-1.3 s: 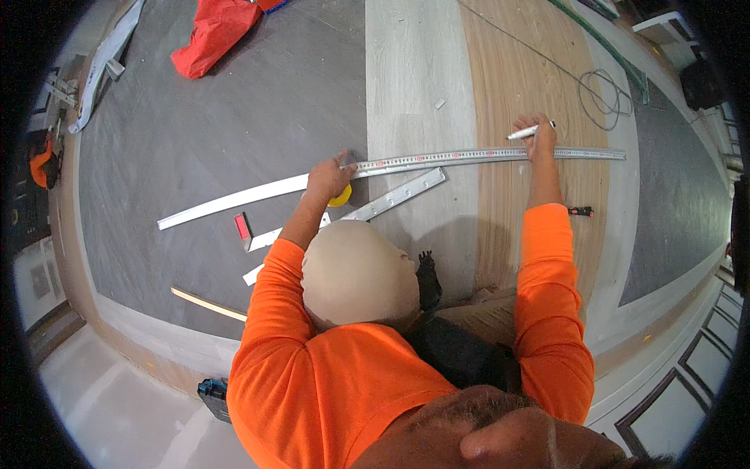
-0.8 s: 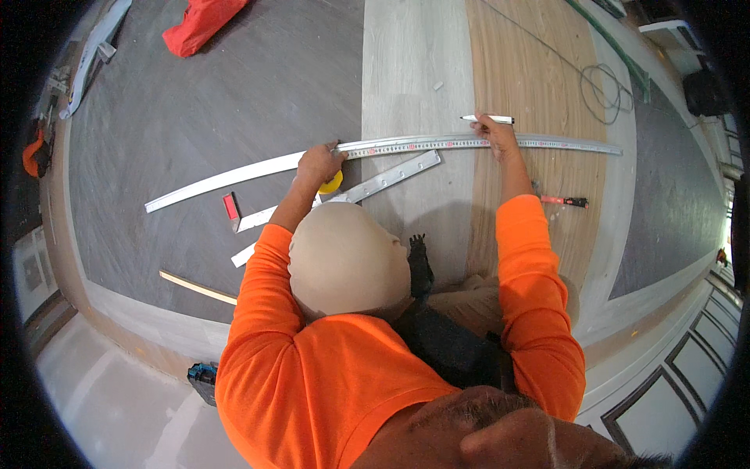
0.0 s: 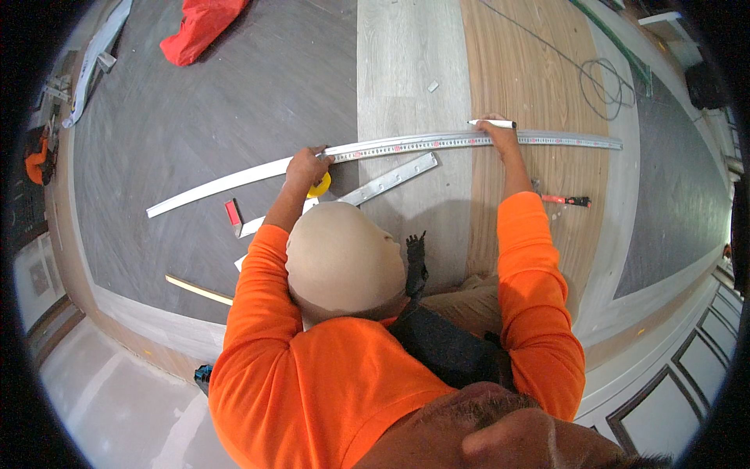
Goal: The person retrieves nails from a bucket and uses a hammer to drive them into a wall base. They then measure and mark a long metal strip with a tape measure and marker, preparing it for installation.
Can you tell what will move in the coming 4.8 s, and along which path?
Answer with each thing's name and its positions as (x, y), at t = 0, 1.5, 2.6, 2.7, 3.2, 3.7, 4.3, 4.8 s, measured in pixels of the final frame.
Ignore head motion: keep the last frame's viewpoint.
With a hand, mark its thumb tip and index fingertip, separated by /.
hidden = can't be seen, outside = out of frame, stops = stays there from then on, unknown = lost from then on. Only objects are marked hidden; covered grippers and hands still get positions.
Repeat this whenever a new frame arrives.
white marker pen: (493, 123) (465, 127) (464, 127) (462, 126) (494, 114) (550, 133) (538, 130) (545, 132)
right hand: (479, 124)/(478, 122) (450, 135)/(450, 131) (449, 134)/(449, 131) (449, 134)/(450, 131) (479, 105)/(479, 103) (548, 140)/(548, 128) (537, 135)/(538, 123) (542, 135)/(546, 124)

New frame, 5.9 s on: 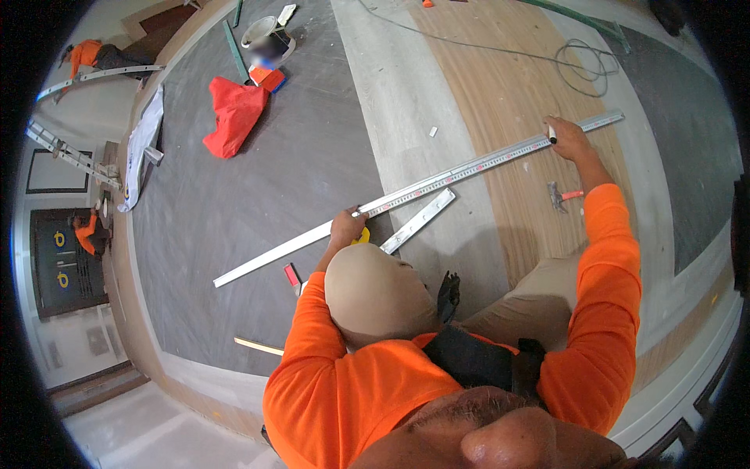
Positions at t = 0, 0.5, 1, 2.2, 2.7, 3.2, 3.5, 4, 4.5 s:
yellow tape measure: (361, 236) (361, 229) (363, 228) (368, 227) (374, 232) (375, 229) (354, 225) (349, 248) (340, 252)
white marker pen: (551, 132) (547, 130) (547, 133) (550, 126) (552, 113) (558, 111) (558, 113) (562, 117) (526, 115)
left hand: (366, 215)/(356, 208) (365, 214)/(357, 209) (367, 215)/(359, 208) (376, 215)/(371, 219) (388, 224)/(389, 226) (378, 224)/(378, 236) (355, 218)/(362, 228) (342, 236)/(344, 240) (348, 241)/(334, 238)
right hand: (554, 138)/(547, 119) (551, 139)/(546, 119) (553, 142)/(547, 123) (554, 137)/(550, 116) (556, 123)/(556, 103) (554, 114)/(557, 100) (555, 115)/(557, 102) (556, 117)/(556, 101) (536, 127)/(522, 102)

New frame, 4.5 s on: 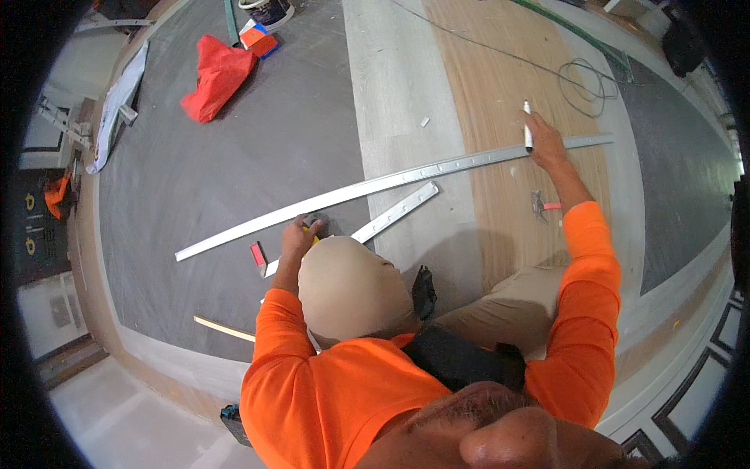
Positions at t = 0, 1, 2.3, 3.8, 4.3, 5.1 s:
yellow tape measure: (312, 232) (309, 228) (304, 214) stops
white marker pen: (527, 127) (546, 143) (607, 175) (515, 172) (497, 148) (465, 170)
black marker cap: hidden hidden hidden (398, 271) (419, 165) (428, 181)
short metal strip: (357, 237) (330, 251) (347, 226) (347, 226) (347, 226) hidden
left hand: (321, 222)/(307, 217) (363, 257)/(361, 243) (313, 217)/(295, 206) (393, 273)/(399, 264) (424, 178)/(420, 168) (434, 190)/(434, 177)
right hand: (535, 139)/(526, 113) (539, 146)/(538, 130) (599, 181)/(603, 162) (510, 180)/(510, 162) (490, 151)/(489, 147) (462, 178)/(462, 171)

